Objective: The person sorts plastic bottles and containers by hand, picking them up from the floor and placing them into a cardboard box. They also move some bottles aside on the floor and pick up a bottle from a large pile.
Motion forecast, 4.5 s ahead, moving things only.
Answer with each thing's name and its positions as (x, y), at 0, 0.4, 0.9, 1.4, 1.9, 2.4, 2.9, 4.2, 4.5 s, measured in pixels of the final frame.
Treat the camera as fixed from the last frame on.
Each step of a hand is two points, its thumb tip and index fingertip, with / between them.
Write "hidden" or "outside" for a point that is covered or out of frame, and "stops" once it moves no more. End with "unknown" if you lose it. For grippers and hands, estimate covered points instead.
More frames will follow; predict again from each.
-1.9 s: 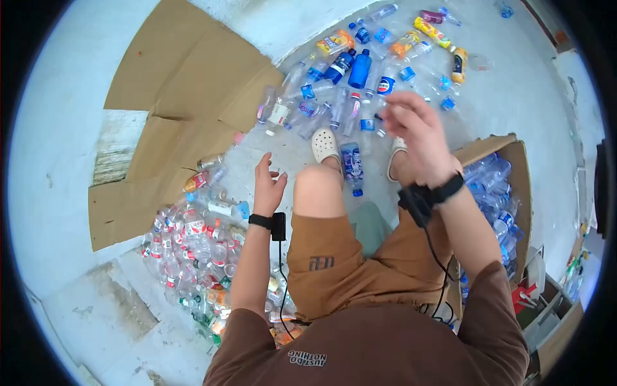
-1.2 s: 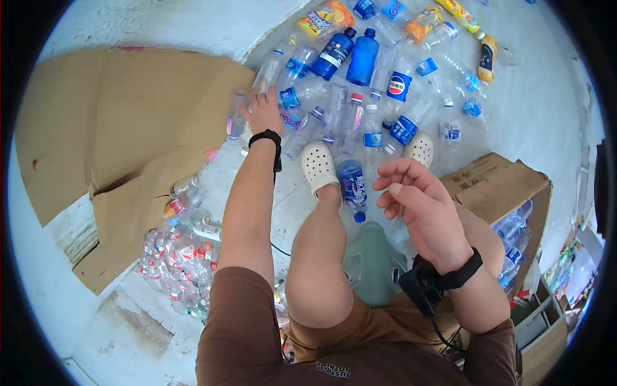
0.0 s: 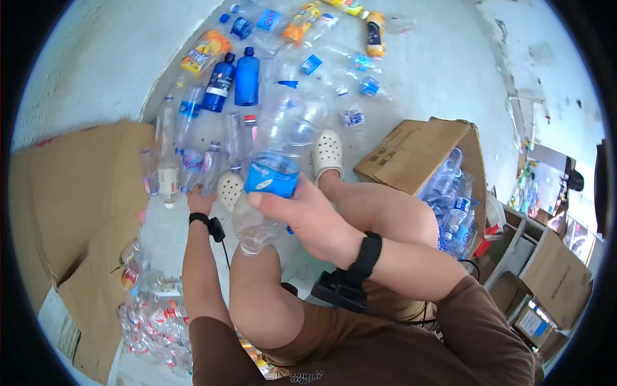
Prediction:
large clear bottle with light blue label: (276, 168) (263, 148) (489, 189) (411, 206) (431, 213) (430, 223) stops
slim purple-tinted Ganten bottle: (209, 170) (205, 223) (210, 316) (214, 335) (213, 372) (431, 354) (443, 215) hidden hidden
left hand: (215, 196)/(200, 184) (213, 247)/(197, 234) (232, 328)/(216, 319) (232, 343)/(211, 335) (231, 372)/(203, 369) (380, 378)/(410, 380) outside (220, 296)/(199, 283) (206, 232)/(195, 214)
right hand: (255, 195)/(253, 177) (275, 208)/(284, 168) (508, 228)/(503, 213) (426, 250)/(436, 227) (443, 255)/(462, 227) (455, 349)/(462, 339) (443, 244)/(449, 237) (405, 269)/(395, 254) (291, 223)/(277, 212)

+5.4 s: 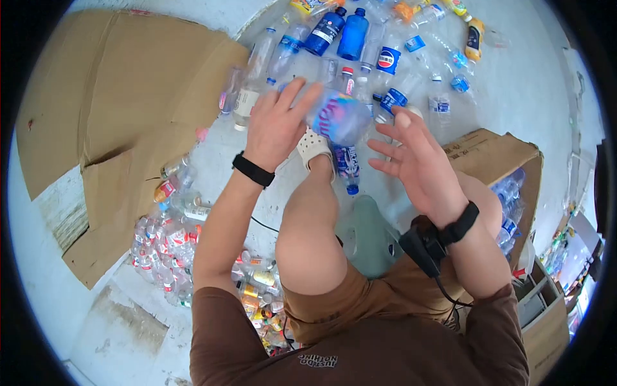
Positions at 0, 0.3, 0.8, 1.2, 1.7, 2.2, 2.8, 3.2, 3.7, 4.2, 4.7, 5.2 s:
Ganten bottle with blue and pink label: (336, 118) (398, 112) (405, 94) (392, 93) (541, 166) (509, 198) (510, 189) stops
Mizone bottle with dark blue label and blue cap: (347, 163) (347, 163) (350, 168) (302, 184) (223, 211) (233, 269) (247, 319) (456, 356) (535, 255) (518, 233) (520, 213) (520, 213)
left hand: (294, 121)/(312, 81) (337, 97)/(363, 62) (353, 146)/(363, 145) (332, 130)/(349, 120) (236, 245)/(218, 229) (253, 292)/(235, 276) (269, 337)/(235, 323) (408, 357)/(435, 374) (371, 360)/outside (307, 348)/(278, 352) (283, 341)/(253, 339) (263, 319)/(234, 314)
right hand: (402, 122)/(390, 117) (420, 121)/(404, 110) (444, 102)/(427, 93) (435, 114)/(419, 105) (553, 215)/(549, 203) (515, 215)/(510, 214) (516, 258)/(517, 243) (478, 363)/(499, 344) (523, 299)/(526, 287) (509, 253)/(505, 251) (510, 234)/(501, 231) (522, 246)/(519, 239)

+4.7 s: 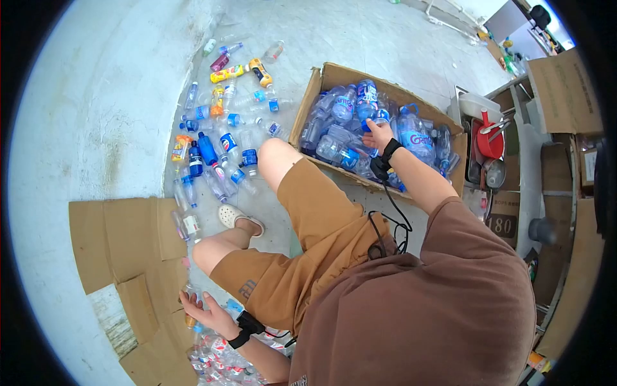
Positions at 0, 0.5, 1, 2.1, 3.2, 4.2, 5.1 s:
bluish bottle with blue WATER label: (188, 185) (188, 185) (188, 185) (189, 189) (194, 152) (403, 94) (399, 115)
slim purple-tinted clear bottle: (214, 184) (214, 184) (214, 184) (214, 184) (211, 182) (210, 298) (177, 258)
left hand: (203, 296)/(181, 292) (203, 298)/(182, 294) (207, 269)/(195, 266) (198, 202)/(202, 206) (217, 193)/(217, 184) (219, 302)/(213, 293) (204, 285)/(191, 266)
right hand: (366, 119)/(372, 127) (360, 110)/(361, 112) (197, 168)/(194, 168) (191, 176)/(191, 180) (185, 161)/(191, 166) (393, 100)/(405, 104) (357, 149)/(353, 137)

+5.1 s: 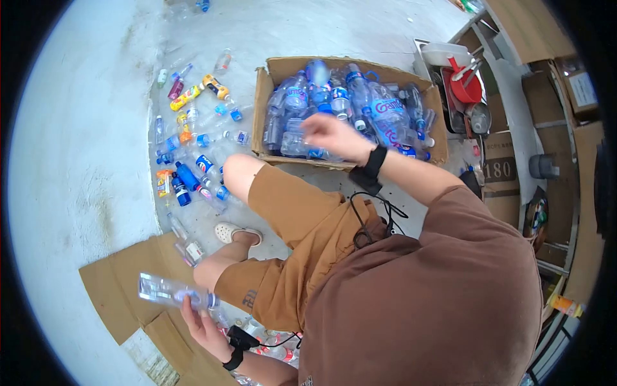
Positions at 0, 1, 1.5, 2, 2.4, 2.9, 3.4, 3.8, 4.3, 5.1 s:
slim purple-tinted clear bottle: (175, 292) (408, 91) (410, 99) (402, 99) (398, 95) hidden hidden hidden hidden hidden
slim purple-tinted Ganten bottle: (184, 254) (184, 254) (184, 254) (184, 254) (184, 254) (184, 254) (184, 254) (189, 253) (167, 244) (161, 196)
clear bottle with white label: (194, 251) (194, 251) (194, 251) (194, 251) (194, 251) (194, 251) (194, 251) (194, 251) (177, 228) (198, 246)
left hand: (203, 311)/(188, 297) (220, 302)/(203, 291) (219, 306)/(204, 298) (220, 312)/(203, 303) (218, 316)/(202, 311) (211, 292)/(201, 289) (197, 265)/(188, 266) (198, 260)/(190, 262) (177, 245)/(173, 241) (216, 208)/(214, 198)
right hand: (307, 143)/(302, 130) (401, 87)/(406, 91) (407, 113)/(413, 94) (403, 115)/(409, 96) (403, 101)/(409, 90) (183, 187)/(178, 185) (179, 224)/(178, 225) (181, 221)/(182, 221) (172, 228)/(177, 220) (163, 200)/(170, 198)

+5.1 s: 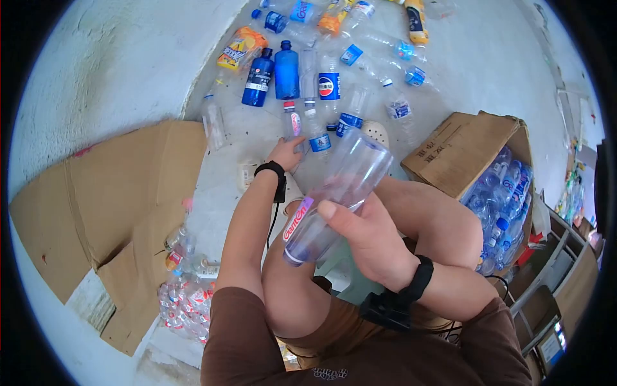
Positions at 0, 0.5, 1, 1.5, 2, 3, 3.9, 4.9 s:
slim purple-tinted Ganten bottle: (335, 196) (363, 238) (550, 276) (480, 278) (480, 279) hidden hidden hidden
slim clear bottle with red cap: (293, 125) (243, 179) (224, 349) (249, 373) (268, 378) (497, 276) (493, 267) hidden
left hand: (298, 155)/(304, 137) (240, 223)/(236, 197) (239, 376)/(217, 354) outside/(242, 380) outside/(259, 385) outside/(374, 380) (337, 385)/(328, 374) (248, 318)/(234, 299)
right hand: (327, 205)/(324, 182) (358, 245)/(345, 196) (556, 284)/(553, 275) (491, 280)/(482, 276) (491, 275)/(494, 278) (504, 287)/(505, 280) (489, 274)/(500, 265) (438, 258)/(429, 245)

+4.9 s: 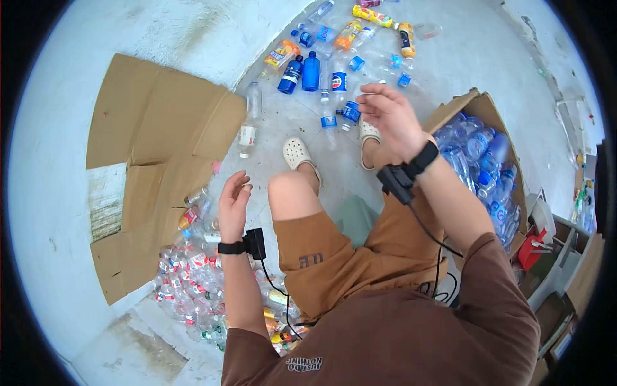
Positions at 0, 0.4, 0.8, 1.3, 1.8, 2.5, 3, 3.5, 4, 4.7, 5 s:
bright blue plastic bottle: (310, 73) (310, 73) (311, 70) (304, 105) (260, 101) (526, 239) (486, 175) (487, 132) (470, 113) (468, 118) (468, 118)
left hand: (248, 187)/(243, 173) (293, 121)/(294, 112) (312, 90)/(316, 77) (304, 122)/(310, 113) (260, 143)/(266, 124) (269, 254)/(256, 226) (282, 268)/(271, 250) (266, 275)/(258, 258) (265, 272)/(257, 255) (261, 262)/(254, 245) (252, 259)/(244, 244)
right hand: (371, 95)/(363, 88) (364, 75)/(360, 71) (350, 75)/(346, 73) (336, 81)/(332, 79) (317, 103)/(316, 102) (521, 247)/(531, 246) (486, 201)/(504, 183) (498, 134)/(489, 134) (474, 132)/(483, 110) (471, 142)/(479, 127) (477, 151)/(490, 140)

